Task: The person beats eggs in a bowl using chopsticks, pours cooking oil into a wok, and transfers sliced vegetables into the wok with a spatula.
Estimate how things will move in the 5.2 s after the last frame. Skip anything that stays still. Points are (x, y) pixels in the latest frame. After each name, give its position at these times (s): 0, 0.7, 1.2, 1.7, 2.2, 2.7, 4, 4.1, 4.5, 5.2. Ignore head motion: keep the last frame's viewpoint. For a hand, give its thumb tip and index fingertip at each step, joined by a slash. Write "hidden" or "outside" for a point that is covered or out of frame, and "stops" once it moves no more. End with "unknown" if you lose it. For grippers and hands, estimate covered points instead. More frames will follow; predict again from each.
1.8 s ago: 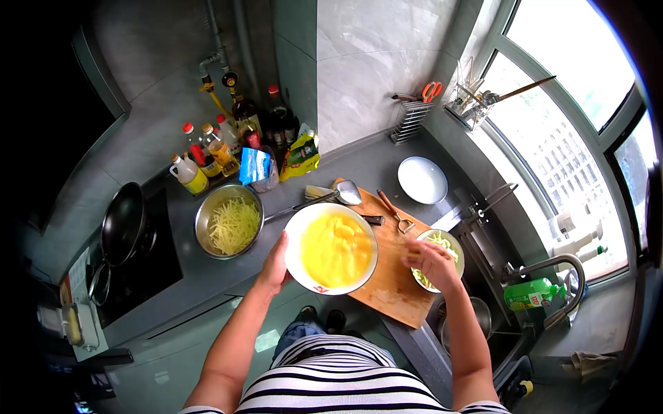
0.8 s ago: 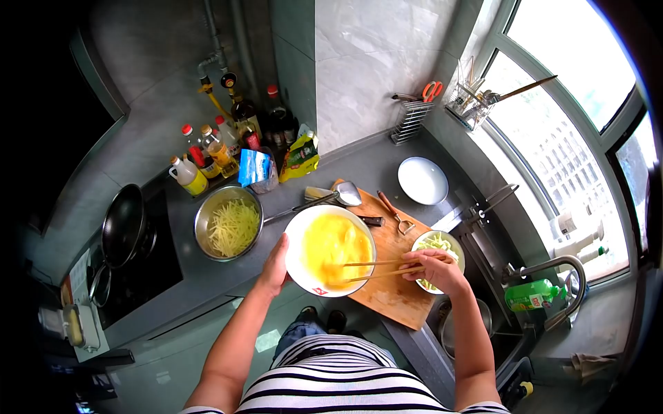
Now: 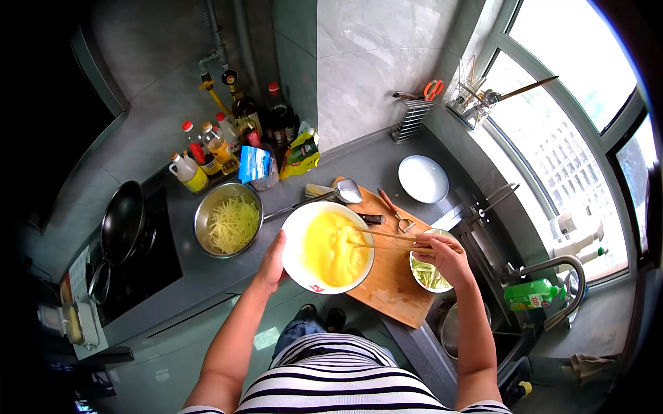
pair of wooden chopsticks: (402, 241) (403, 242) (404, 244) (406, 250) (405, 253) (404, 257) (401, 240) (403, 251) (398, 238) (401, 248)

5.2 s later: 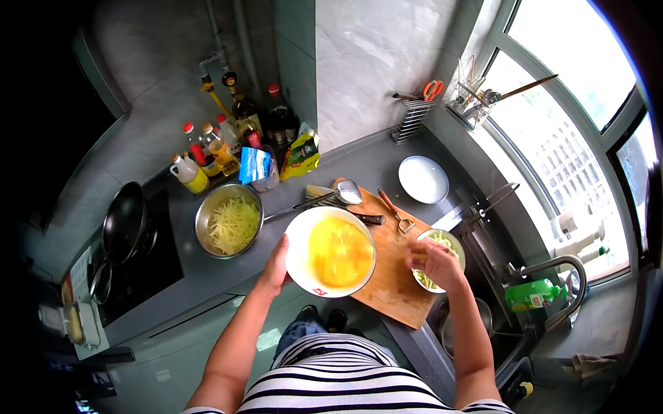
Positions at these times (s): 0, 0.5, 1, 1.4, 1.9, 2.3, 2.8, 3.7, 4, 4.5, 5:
white bowl of beaten eggs: (329, 252) (330, 249) (330, 249) (329, 251) (333, 250) (329, 250) (328, 247) (328, 248) (326, 247) (311, 243) (297, 240)
pair of wooden chopsticks: (399, 249) (399, 250) (403, 252) (398, 259) (381, 250) (380, 259) (395, 234) (381, 254) (381, 242) (364, 237) (348, 248)
right hand: (428, 244)/(412, 242) (428, 246)/(412, 246) (430, 246)/(416, 245) (423, 249)/(408, 250) (407, 245)/(392, 244) (413, 243)/(398, 244) (423, 234)/(410, 232) (409, 249)/(393, 247) (411, 245)/(396, 243) (392, 236)/(379, 234) (379, 234)/(366, 233)

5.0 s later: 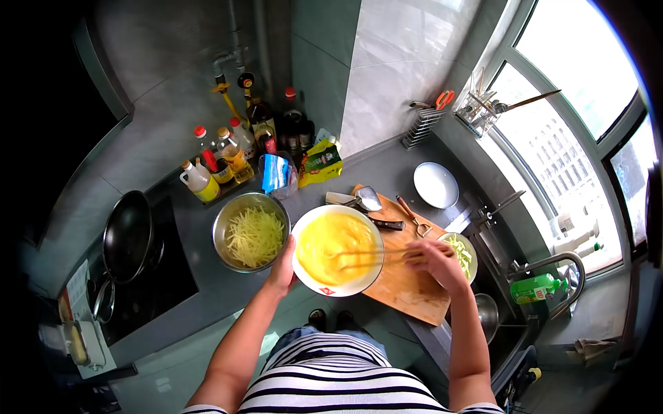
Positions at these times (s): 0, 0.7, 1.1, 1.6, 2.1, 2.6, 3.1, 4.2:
white bowl of beaten eggs: (337, 250) (327, 246) (325, 247) (322, 245) (326, 247) (324, 248) (324, 252) (329, 256)
pair of wooden chopsticks: (394, 257) (382, 236) (364, 248) (379, 249) (379, 244) (388, 249) (398, 252) (399, 253)
left hand: (290, 236)/(309, 235) (280, 232)/(301, 232) (279, 233)/(299, 232) (278, 231)/(297, 234) (282, 234)/(299, 237) (280, 233)/(298, 235) (282, 231)/(296, 231) (288, 234)/(301, 235)
right hand: (424, 242)/(410, 242) (404, 233)/(392, 230) (398, 242)/(384, 241) (407, 251)/(394, 250) (409, 242)/(395, 240) (418, 247)/(405, 247) (427, 247)/(414, 247) (434, 251)/(421, 250)

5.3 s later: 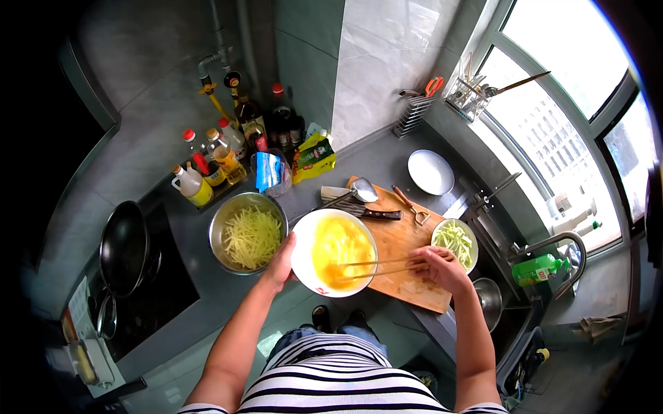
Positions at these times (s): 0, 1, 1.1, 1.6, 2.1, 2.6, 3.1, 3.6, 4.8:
pair of wooden chopsticks: (394, 266) (401, 269) (411, 247) (414, 244) (409, 249) (394, 258) (395, 240) (410, 239) (393, 255)
left hand: (291, 234)/(307, 237) (297, 235)/(313, 239) (299, 233)/(314, 236) (304, 233)/(318, 237) (302, 233)/(316, 234) (305, 236)/(324, 239) (302, 231)/(322, 234) (300, 233)/(319, 235) (312, 240)/(320, 241)
right hand: (432, 247)/(418, 247) (433, 254)/(420, 256) (440, 248)/(427, 248) (440, 247)/(427, 246) (439, 247)/(427, 246) (420, 249)/(407, 252) (419, 238)/(407, 237) (441, 237)/(427, 236) (421, 255)/(410, 253)

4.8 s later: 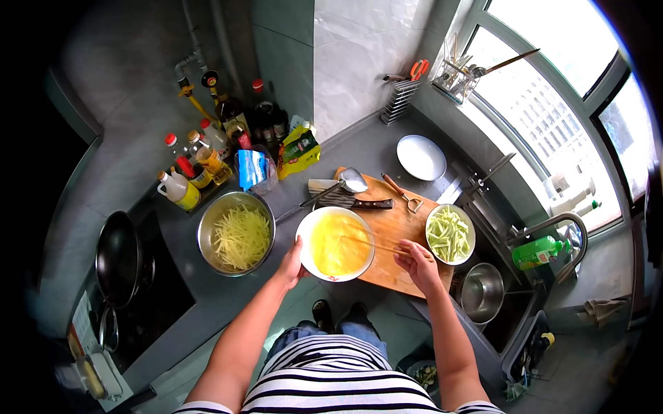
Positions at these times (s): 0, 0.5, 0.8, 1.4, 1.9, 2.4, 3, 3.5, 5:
pair of wooden chopsticks: (385, 246) (390, 248) (388, 255) (385, 244) (373, 237) (369, 238) stops
white bowl of green vegetable strips: (450, 234) (450, 234) (450, 234) (450, 234) (450, 234) (450, 234) (450, 234) (450, 234) (277, 299)
left hand: (300, 236)/(310, 236) (306, 234)/(315, 236) (305, 236)/(306, 237) (304, 244)/(304, 237) (300, 249)/(296, 236) (310, 252)/(311, 238) (368, 253)/(373, 245) (436, 259)/(427, 248) (255, 329)/(256, 318)
right hand: (414, 245)/(402, 243) (411, 250)/(400, 248) (408, 251)/(397, 249) (411, 245)/(401, 243) (400, 235)/(389, 235) (403, 232)/(391, 234) (441, 250)/(431, 251) (463, 257)/(463, 258) (318, 296)/(307, 287)

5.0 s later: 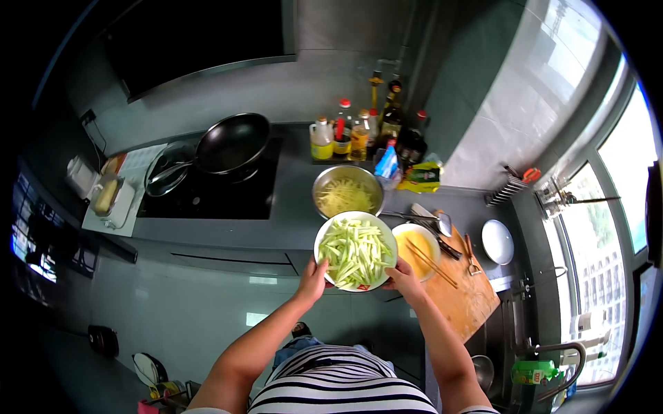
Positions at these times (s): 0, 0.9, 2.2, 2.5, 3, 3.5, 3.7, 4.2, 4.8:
white bowl of green vegetable strips: (355, 252) (288, 219) (291, 210) stops
clear oil bottle with gold cap: (359, 138) (359, 138) (363, 134) (363, 128) (289, 140) (241, 158) (233, 162) (225, 166) (241, 166)
left hand: (325, 258)/(327, 254) (269, 229)/(270, 229) (321, 146)/(317, 131) (306, 149)/(303, 136) (263, 114)/(266, 99) (212, 134)/(214, 131) (206, 134)/(211, 136) (220, 160)/(224, 144) (214, 157)/(216, 141)
right hand: (386, 268)/(381, 259) (364, 213)/(370, 214) (349, 134)/(369, 133) (359, 126)/(368, 120) (279, 142)/(281, 128) (230, 167)/(239, 151) (220, 172)/(231, 154) (214, 172)/(230, 146) (230, 181)/(244, 162)

